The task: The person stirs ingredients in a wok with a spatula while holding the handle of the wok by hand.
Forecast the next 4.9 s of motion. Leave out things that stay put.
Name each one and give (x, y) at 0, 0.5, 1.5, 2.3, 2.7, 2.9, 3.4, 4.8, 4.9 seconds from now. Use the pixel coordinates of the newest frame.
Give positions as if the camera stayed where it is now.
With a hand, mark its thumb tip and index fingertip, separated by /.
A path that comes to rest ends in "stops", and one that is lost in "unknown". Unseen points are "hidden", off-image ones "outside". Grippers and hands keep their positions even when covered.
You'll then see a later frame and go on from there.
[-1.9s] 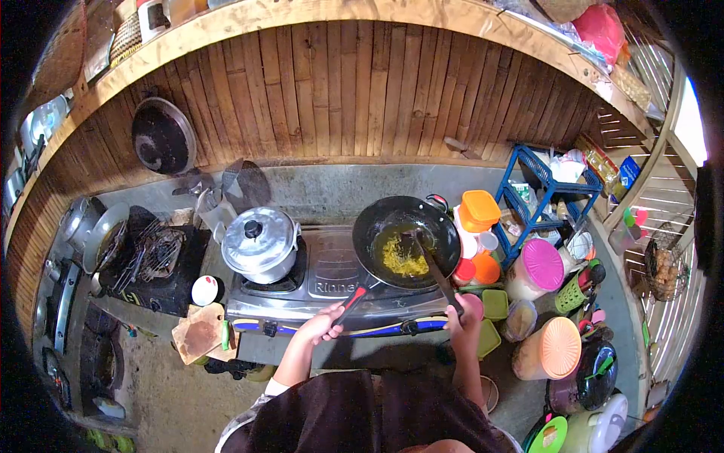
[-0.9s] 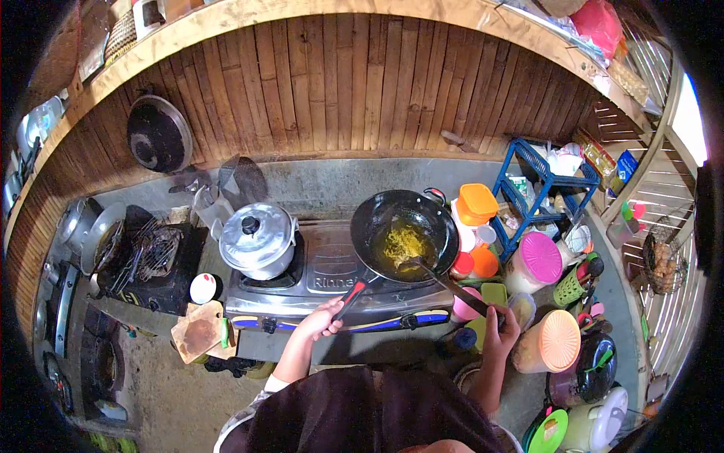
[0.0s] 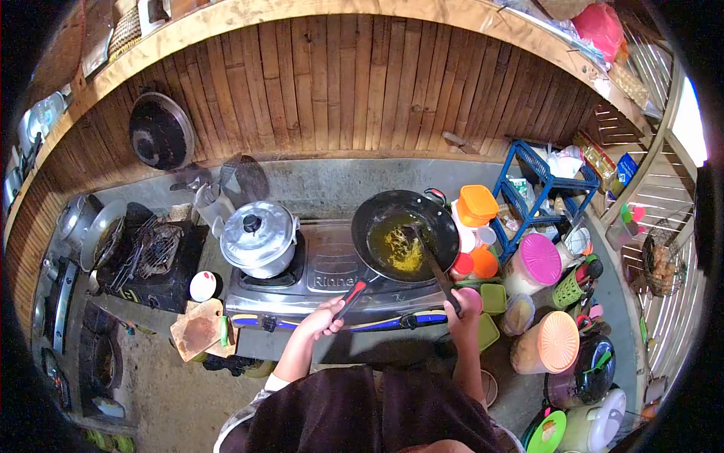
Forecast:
metal spatula with long dark wooden handle: (437, 270) (444, 277) (471, 294) (455, 288) (425, 270) (426, 264) (456, 280) (459, 296) (457, 294)
right hand: (448, 302)/(455, 289) (473, 309)/(476, 300) (509, 321)/(512, 315) (485, 315)/(488, 305) (445, 303)/(452, 287) (442, 295)/(448, 281) (473, 314)/(478, 303) (494, 328)/(498, 316) (486, 324)/(490, 311)

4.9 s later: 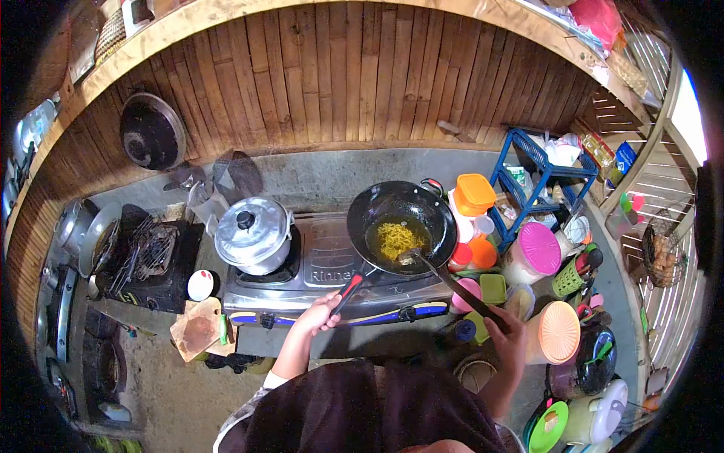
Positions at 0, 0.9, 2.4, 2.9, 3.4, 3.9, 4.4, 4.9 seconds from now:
metal spatula with long dark wooden handle: (456, 287) (432, 258) (469, 290) (468, 290) (444, 277) (415, 259) (438, 270) (458, 289)
right hand: (485, 317)/(490, 304) (450, 293)/(454, 279) (513, 323)/(516, 309) (512, 321)/(517, 308) (474, 314)/(479, 300) (429, 302)/(437, 285) (459, 307)/(464, 294) (491, 323)/(495, 313)

